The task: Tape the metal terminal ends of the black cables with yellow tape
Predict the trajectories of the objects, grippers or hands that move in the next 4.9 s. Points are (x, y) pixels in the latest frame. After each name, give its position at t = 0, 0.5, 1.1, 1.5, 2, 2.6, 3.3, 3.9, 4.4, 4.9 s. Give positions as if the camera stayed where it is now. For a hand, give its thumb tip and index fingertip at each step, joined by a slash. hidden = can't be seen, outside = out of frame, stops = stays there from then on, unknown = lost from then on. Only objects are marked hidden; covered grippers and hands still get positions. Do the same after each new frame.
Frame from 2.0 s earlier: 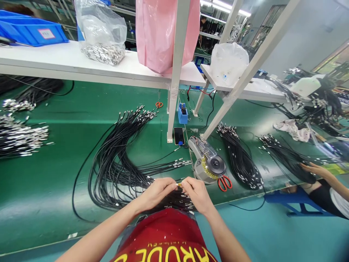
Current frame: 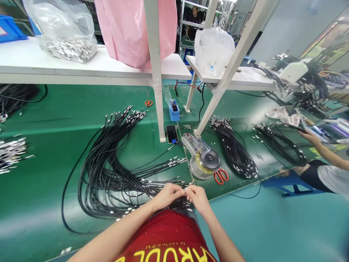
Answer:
black cable with metal terminals: hidden hidden hidden (161, 163) (153, 153) (159, 165) (162, 179) (173, 177) stops
piece of yellow tape: hidden hidden hidden hidden hidden (177, 170) (190, 168) (184, 171) (173, 177) (172, 177)
left hand: (186, 192)/(184, 201) (166, 166)/(167, 168) (160, 166)/(163, 165) (160, 163)/(162, 163) (153, 154)/(154, 153) (158, 164)/(160, 165) (158, 179)/(159, 183) (171, 178)/(175, 177) (172, 177)/(172, 178) (171, 178)/(172, 178)
right hand: (186, 187)/(185, 196) (200, 185)/(198, 186) (199, 183)/(197, 186) (202, 183)/(200, 186) (215, 176)/(213, 176) (181, 172)/(177, 171) (182, 174)/(187, 170) (182, 179)/(182, 174) (174, 178)/(172, 182) (173, 176)/(171, 181)

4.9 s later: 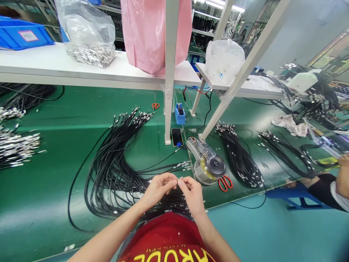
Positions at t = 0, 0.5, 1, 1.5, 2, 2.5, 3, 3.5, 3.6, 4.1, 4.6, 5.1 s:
black cable with metal terminals: (177, 180) (174, 183) (177, 185) (174, 186) (177, 189) hidden hidden hidden hidden hidden hidden hidden
black cable with metal terminals: hidden hidden hidden hidden hidden hidden hidden (176, 168) (177, 168) (177, 179) (178, 184) (174, 185)
piece of yellow tape: hidden hidden hidden hidden hidden hidden hidden hidden hidden (196, 173) (192, 175) (188, 174)
left hand: (178, 181)/(178, 182) (176, 182)/(174, 184) (178, 185)/(178, 186) (171, 187)/(174, 187) (178, 187)/(177, 199) (168, 176)/(170, 177) (180, 180)/(182, 181) (175, 171)/(177, 169) (175, 170)/(177, 170) (172, 178)/(177, 175) (177, 186)/(177, 188) (174, 186)/(174, 191)
right hand: (180, 180)/(177, 185) (179, 181)/(177, 178) (182, 183)/(180, 187) (182, 184)/(181, 189) (180, 189)/(178, 194) (196, 199)/(195, 205) (208, 188)/(206, 190) (212, 177)/(209, 180) (211, 181)/(208, 184) (192, 178)/(192, 173) (187, 181)/(187, 177) (182, 182)/(184, 176)

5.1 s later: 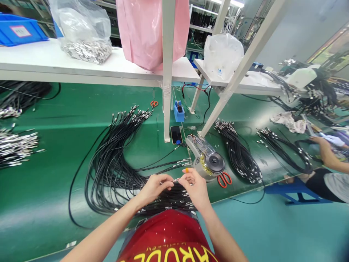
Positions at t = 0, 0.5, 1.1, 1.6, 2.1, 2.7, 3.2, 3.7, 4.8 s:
piece of yellow tape: (187, 171) (189, 169) hidden hidden (174, 182) (177, 183) (177, 182) (177, 182) (177, 186)
left hand: (174, 183)/(174, 187) (176, 179)/(178, 180) (174, 178)/(176, 179) (174, 179)/(177, 182) (174, 180)/(173, 185) (179, 190)/(180, 188) (178, 185)/(178, 184) (175, 183)/(176, 184) (175, 188)/(174, 198)
right hand: (182, 178)/(184, 172) (182, 175)/(185, 171) (176, 181)/(172, 182) (176, 179)/(173, 185) (176, 180)/(172, 182) (181, 181)/(176, 185) (182, 181)/(180, 184) (181, 179)/(179, 186) (181, 184)/(179, 191)

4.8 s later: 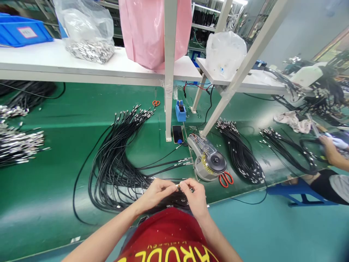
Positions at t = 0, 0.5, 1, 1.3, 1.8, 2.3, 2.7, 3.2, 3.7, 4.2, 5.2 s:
black cable with metal terminals: hidden hidden hidden (171, 160) (176, 159) (176, 169) (173, 179) (183, 182) (178, 179) stops
piece of yellow tape: hidden hidden hidden hidden hidden (190, 174) (190, 172) (191, 174) (182, 179) (180, 179) (178, 181)
left hand: (177, 186)/(176, 197) (168, 161)/(170, 160) (168, 158)/(168, 158) (170, 158)/(170, 160) (178, 158)/(180, 155) (179, 173)/(180, 171) (169, 180)/(173, 180) (183, 184)/(184, 189) (177, 180)/(179, 182) stops
right hand: (182, 183)/(180, 189) (201, 194)/(199, 197) (218, 176)/(214, 176) (210, 176)/(209, 180) (215, 173)/(212, 175) (191, 175)/(189, 177) (187, 177)/(188, 173) (187, 181)/(189, 176) (182, 183)/(180, 184) (181, 180)/(178, 184) (181, 179)/(178, 184)

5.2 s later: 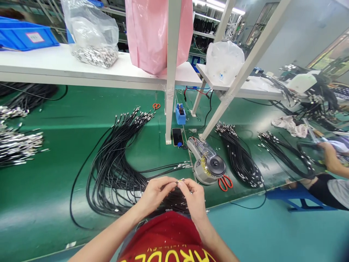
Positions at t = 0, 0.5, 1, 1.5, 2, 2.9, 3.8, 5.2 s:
black cable with metal terminals: (177, 182) (175, 185) (179, 187) (174, 188) (179, 191) (184, 197) hidden hidden
black cable with metal terminals: hidden hidden hidden hidden hidden hidden (172, 169) (170, 182)
piece of yellow tape: (178, 184) (178, 185) (181, 186) (180, 187) (181, 191) hidden hidden hidden
left hand: (176, 183)/(179, 185) (174, 185)/(175, 190) (180, 187)/(181, 188) (170, 191)/(177, 183) (179, 189)/(178, 199) (186, 196)/(182, 207) (171, 171)/(173, 172) (168, 183)/(169, 189)
right hand: (181, 182)/(177, 187) (181, 183)/(176, 182) (184, 185)/(181, 191) (183, 182)/(183, 192) (185, 189)/(183, 194) (188, 193)/(186, 201) (200, 195)/(198, 193) (178, 176)/(178, 174)

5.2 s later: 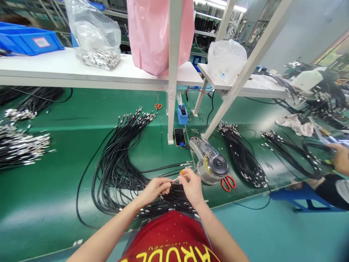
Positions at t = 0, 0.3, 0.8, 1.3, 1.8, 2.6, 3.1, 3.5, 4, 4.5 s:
black cable with metal terminals: (172, 182) (177, 182) (176, 181) (175, 180) (174, 180) (175, 183) (178, 182) (176, 184) (176, 185) (178, 187)
piece of yellow tape: (182, 172) (187, 174) (178, 181) (176, 179) (175, 179) (177, 182) (179, 181) (179, 183) (179, 184) hidden
left hand: (170, 183)/(171, 189) (175, 184)/(177, 177) (176, 181)/(179, 181) (176, 180)/(176, 181) (174, 179)/(174, 180) (176, 183)/(173, 184) (177, 183)/(179, 184) (170, 191)/(179, 189) (177, 184)/(176, 193) (179, 185)/(178, 194)
right hand: (180, 176)/(180, 174) (183, 180)/(186, 176) (181, 183)/(177, 184) (177, 180)/(175, 184) (176, 180)/(174, 185) (180, 179)/(178, 182) (181, 178)/(179, 184) (181, 177)/(181, 186) (181, 181)/(181, 188) (180, 182)/(179, 189)

